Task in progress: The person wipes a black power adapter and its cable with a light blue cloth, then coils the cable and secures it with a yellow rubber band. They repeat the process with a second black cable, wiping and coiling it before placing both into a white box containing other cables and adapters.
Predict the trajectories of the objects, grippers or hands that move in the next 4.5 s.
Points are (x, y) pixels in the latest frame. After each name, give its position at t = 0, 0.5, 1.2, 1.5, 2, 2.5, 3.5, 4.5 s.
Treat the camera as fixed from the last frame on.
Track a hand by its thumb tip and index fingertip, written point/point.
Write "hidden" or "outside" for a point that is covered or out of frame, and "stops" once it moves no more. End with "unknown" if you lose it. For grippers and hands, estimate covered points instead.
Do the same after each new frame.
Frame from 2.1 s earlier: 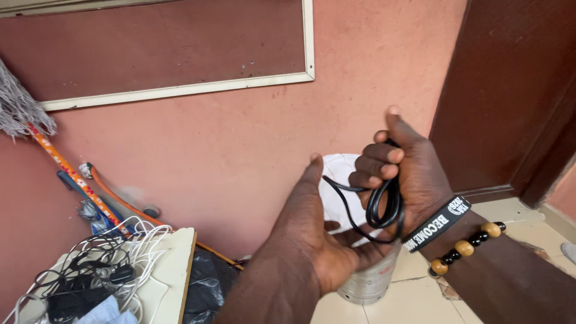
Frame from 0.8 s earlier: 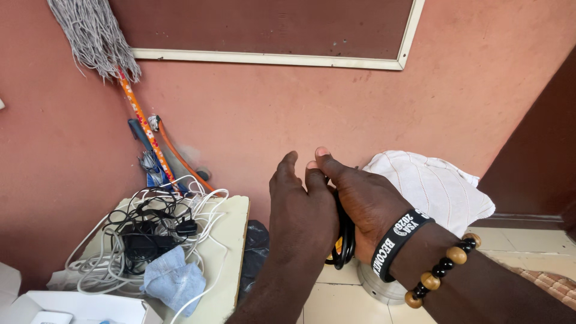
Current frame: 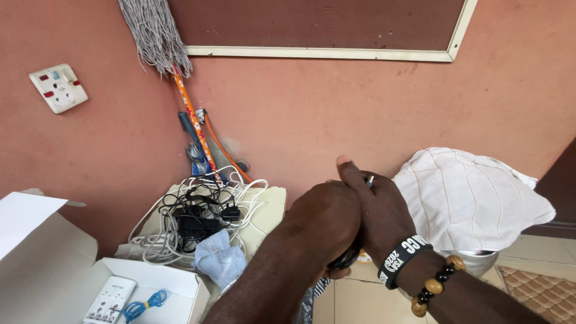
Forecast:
coiled black cable: (347, 255) (360, 249) (371, 296) (369, 299) outside outside outside outside
left hand: (347, 196)/(357, 225) (336, 229)/(354, 268) (356, 256)/(401, 308) (361, 264)/(384, 318) (343, 305)/outside outside outside outside
right hand: (342, 164)/(335, 198) (336, 209)/(351, 246) (350, 242)/(371, 272) (356, 250)/(365, 275) (356, 292)/outside outside outside outside

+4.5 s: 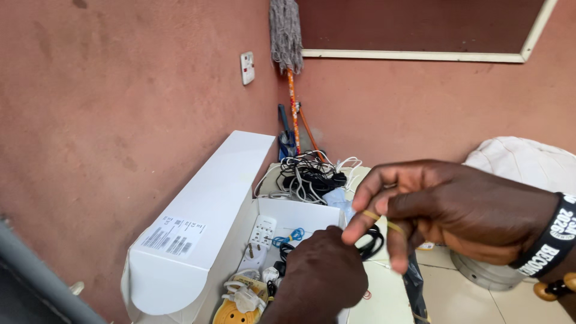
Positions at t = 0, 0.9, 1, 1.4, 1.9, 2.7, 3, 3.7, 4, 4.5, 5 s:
coiled black cable: (367, 243) (351, 223) (360, 227) (380, 211) (384, 218) (394, 253) (368, 194) (387, 234) (345, 182) (370, 229) (363, 184)
yellow rubber band: (383, 221) (434, 190) (436, 187) (424, 166) (395, 244) (401, 241) (381, 224) (386, 260) (397, 219) (374, 233) (372, 191)
left hand: (359, 272)/(339, 245) (357, 182)/(378, 205) (368, 183)/(376, 213) (393, 180)/(391, 220) (364, 260)/(350, 268) (389, 276)/(371, 249) (378, 216)/(376, 218) (375, 234)/(360, 242) (349, 184)/(342, 199) (381, 245)/(347, 236) (366, 194)/(359, 185)
right hand: (386, 202)/(373, 205) (480, 175)/(461, 189) (480, 161)/(465, 173) (449, 140)/(431, 147) (397, 255)/(365, 179) (414, 204)/(390, 259) (383, 248)/(385, 254) (370, 257)/(364, 246) (430, 191)/(407, 184) (423, 207)/(400, 180) (413, 188)/(403, 191)

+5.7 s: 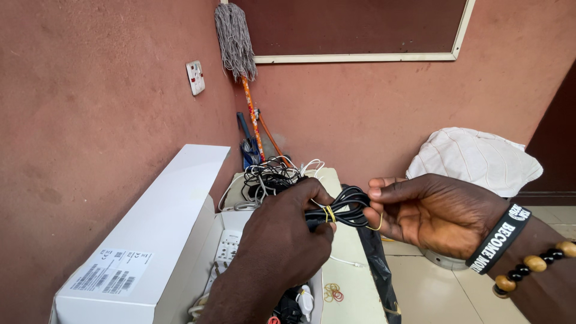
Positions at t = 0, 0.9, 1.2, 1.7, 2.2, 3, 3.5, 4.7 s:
coiled black cable: (335, 212) (339, 214) (344, 220) (376, 220) (369, 253) (238, 274) (245, 258) (245, 258)
yellow rubber band: (330, 213) (336, 216) (337, 225) (377, 220) (369, 251) (238, 267) (248, 257) hidden
left hand: (329, 229)/(325, 211) (338, 228)/(327, 195) (356, 230)/(341, 233) (366, 211)/(370, 214) (369, 264)/(376, 289) (252, 303)/(234, 294) (319, 264)/(316, 270) (311, 200)/(301, 202)
right hand: (382, 190)/(379, 191) (358, 184)/(350, 186) (376, 219)/(372, 214) (392, 204)/(382, 206) (381, 232)/(376, 227) (354, 277)/(355, 284) (378, 295)/(378, 301) (408, 176)/(395, 175)

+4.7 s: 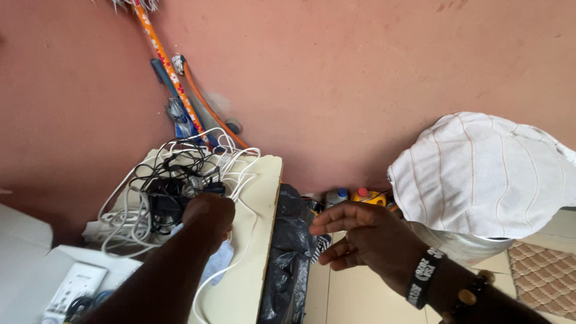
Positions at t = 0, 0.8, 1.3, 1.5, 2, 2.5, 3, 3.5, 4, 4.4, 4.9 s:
black plug adapter with thin cable: (214, 190) (225, 182) (361, 107) (374, 92) outside outside hidden hidden outside outside outside
left hand: (224, 216)/(216, 212) (225, 206)/(200, 188) (376, 169)/(360, 133) (401, 102)/(361, 92) outside unknown
right hand: (340, 236)/(321, 226) (312, 167)/(312, 175) (352, 108)/(336, 118) (417, 89)/(395, 102) outside unknown

